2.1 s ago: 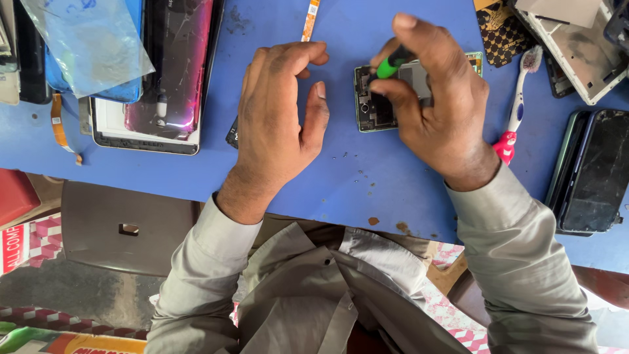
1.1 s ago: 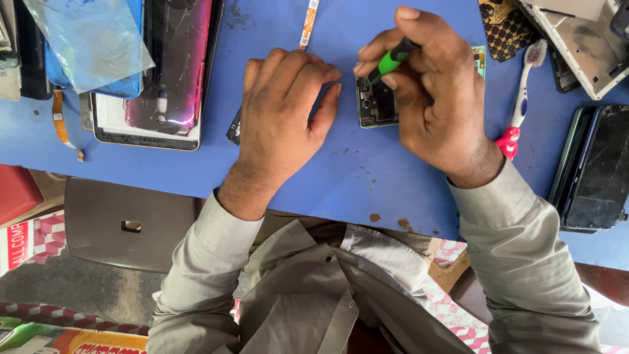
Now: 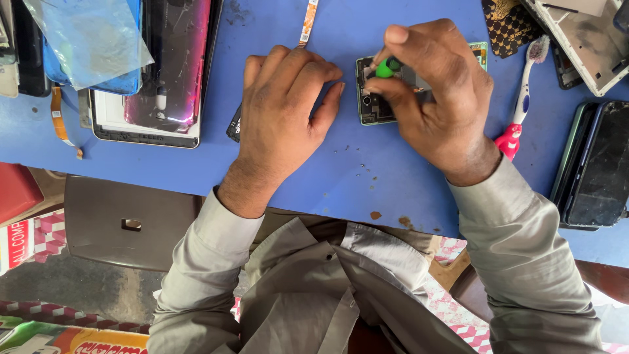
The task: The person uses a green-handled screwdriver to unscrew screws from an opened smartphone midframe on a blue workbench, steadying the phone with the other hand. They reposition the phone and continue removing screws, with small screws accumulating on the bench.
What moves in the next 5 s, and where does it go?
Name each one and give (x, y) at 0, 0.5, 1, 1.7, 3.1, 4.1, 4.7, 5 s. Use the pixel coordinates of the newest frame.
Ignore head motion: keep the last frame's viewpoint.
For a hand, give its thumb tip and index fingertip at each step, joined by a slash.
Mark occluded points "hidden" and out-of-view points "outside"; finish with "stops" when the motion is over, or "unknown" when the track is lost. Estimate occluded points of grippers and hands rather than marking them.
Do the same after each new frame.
green-handled screwdriver: (386, 68) (402, 54) (403, 51) (401, 55) (402, 52) (401, 52) (400, 53) (409, 51)
right hand: (376, 73)/(396, 30) (393, 56)/(431, 12) (398, 59)/(438, 7) (394, 61)/(434, 8) (392, 57)/(445, 7) (390, 57)/(441, 5) (391, 58)/(439, 5) (396, 58)/(457, 0)

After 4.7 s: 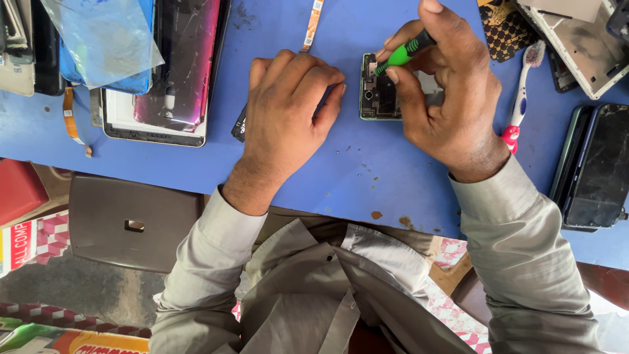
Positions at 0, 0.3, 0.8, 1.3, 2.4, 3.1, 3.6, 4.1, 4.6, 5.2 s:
green-handled screwdriver: (400, 55) (408, 54) (410, 54) (429, 35) (443, 38) (401, 67) (394, 74) (389, 85) (391, 83) (382, 87)
opened smartphone midframe: (428, 88) (428, 88) (428, 88) (428, 88) (418, 69) (409, 59) stops
left hand: (341, 86)/(338, 82) (350, 93)/(341, 82) (356, 102)/(345, 95) (329, 152)/(331, 143) (358, 115)/(363, 66) (330, 89)/(348, 66) (330, 92)/(348, 70) unknown
right hand: (391, 61)/(436, 10) (396, 61)/(453, 5) (399, 66)/(468, 9) (425, 43)/outside (428, 48)/outside (386, 75)/(435, 19) (375, 83)/(421, 32) (365, 97)/(406, 49) (372, 96)/(410, 47) (357, 100)/(394, 57)

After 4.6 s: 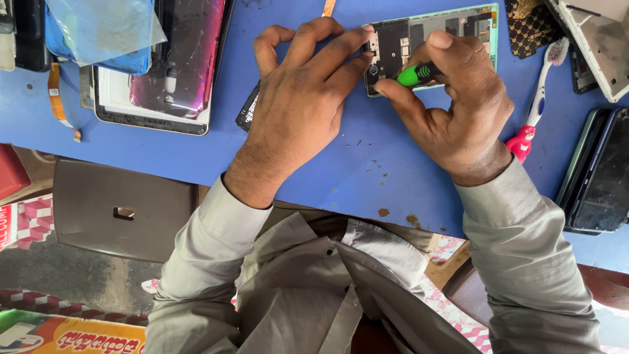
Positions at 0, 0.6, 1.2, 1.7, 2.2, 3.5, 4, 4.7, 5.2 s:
green-handled screwdriver: (411, 76) (402, 79) (403, 74) (397, 74) (397, 75) (403, 64) (399, 74) (401, 72) (436, 44)
opened smartphone midframe: (430, 49) (432, 50) (434, 49) (442, 48) (447, 45) (436, 48) (435, 46) (437, 48) (440, 49)
left hand: (342, 81)/(362, 60) (344, 81)/(361, 62) (342, 80)/(361, 62) (324, 82)/(351, 44) (311, 76)/(343, 51) (335, 82)/(358, 68) (337, 81)/(359, 69) (336, 79)/(348, 77) (337, 87)/(361, 63)
right hand: (387, 89)/(439, 37) (371, 92)/(421, 47) (377, 91)/(416, 37) (373, 86)/(403, 35) (373, 84)/(400, 37) (384, 86)/(412, 28) (376, 96)/(411, 33) (406, 87)/(406, 41) (416, 56)/outside

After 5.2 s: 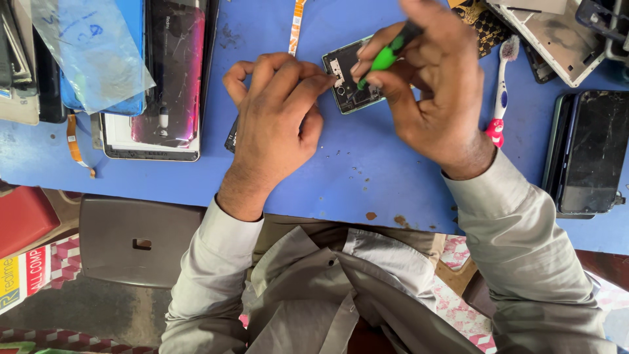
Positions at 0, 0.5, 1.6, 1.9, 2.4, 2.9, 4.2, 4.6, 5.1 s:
green-handled screwdriver: (384, 58) (387, 58) (433, 25) (436, 28) (435, 23) (422, 39) (429, 40) (455, 49) (427, 47)
opened smartphone midframe: (389, 62) (389, 62) (390, 64) (390, 61) (383, 68) (376, 59) (384, 68) stops
left hand: (313, 105)/(329, 82) (342, 114)/(330, 104) (339, 119)/(323, 55) (342, 118)/(321, 51) (339, 120)/(323, 51) (340, 122)/(316, 48) (338, 115)/(337, 54) (338, 115)/(337, 56) (328, 111)/(344, 62)
right hand: (372, 70)/(413, 9) (368, 74)/(426, 13) (471, 13)/outside (460, 13)/outside (409, 31)/outside (412, 34)/(482, 17) (470, 25)/(512, 16) (462, 39)/(535, 27) (471, 34)/(473, 36)

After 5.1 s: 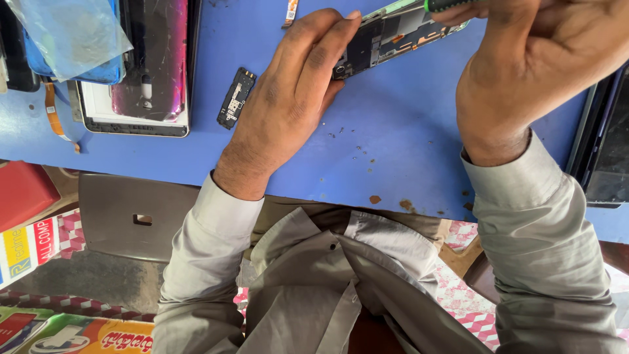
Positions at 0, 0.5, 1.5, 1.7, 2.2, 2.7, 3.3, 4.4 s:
green-handled screwdriver: (450, 4) (461, 5) (430, 8) (427, 9) (433, 9) (430, 8) (422, 6) (399, 14)
opened smartphone midframe: (395, 34) (396, 34) (400, 35) (405, 38) (394, 39) (386, 37) (384, 33) (376, 31)
left hand: (332, 83)/(351, 23) (333, 85)/(351, 22) (331, 84)/(353, 26) (333, 88)/(355, 23) (342, 81)/(341, 14) (333, 79)/(346, 20) (335, 75)/(337, 6) (339, 76)/(325, 11)
right hand: outside outside outside/(462, 1) outside/(462, 7) outside/(470, 14) outside/(466, 13) outside/(478, 6) (468, 7)/outside

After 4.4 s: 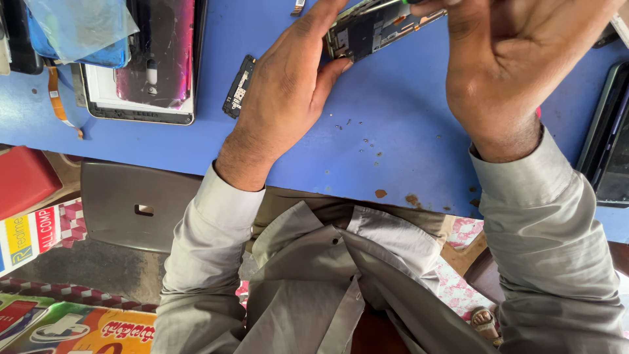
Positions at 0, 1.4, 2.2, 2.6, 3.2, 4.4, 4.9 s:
green-handled screwdriver: (413, 2) (425, 13) (398, 36) (447, 4) outside (523, 47) (510, 39)
opened smartphone midframe: (388, 20) (388, 45) (398, 49) (400, 41) (373, 21) (392, 30) (392, 33)
left hand: (348, 67)/outside (359, 104)/(343, 26) (371, 110)/(346, 60) (371, 120)/(370, 46) (358, 111)/(404, 29) (399, 75)/outside (398, 81)/(421, 3)
right hand: outside (405, 30)/outside (376, 50)/outside outside outside (498, 55)/outside (487, 44)/outside

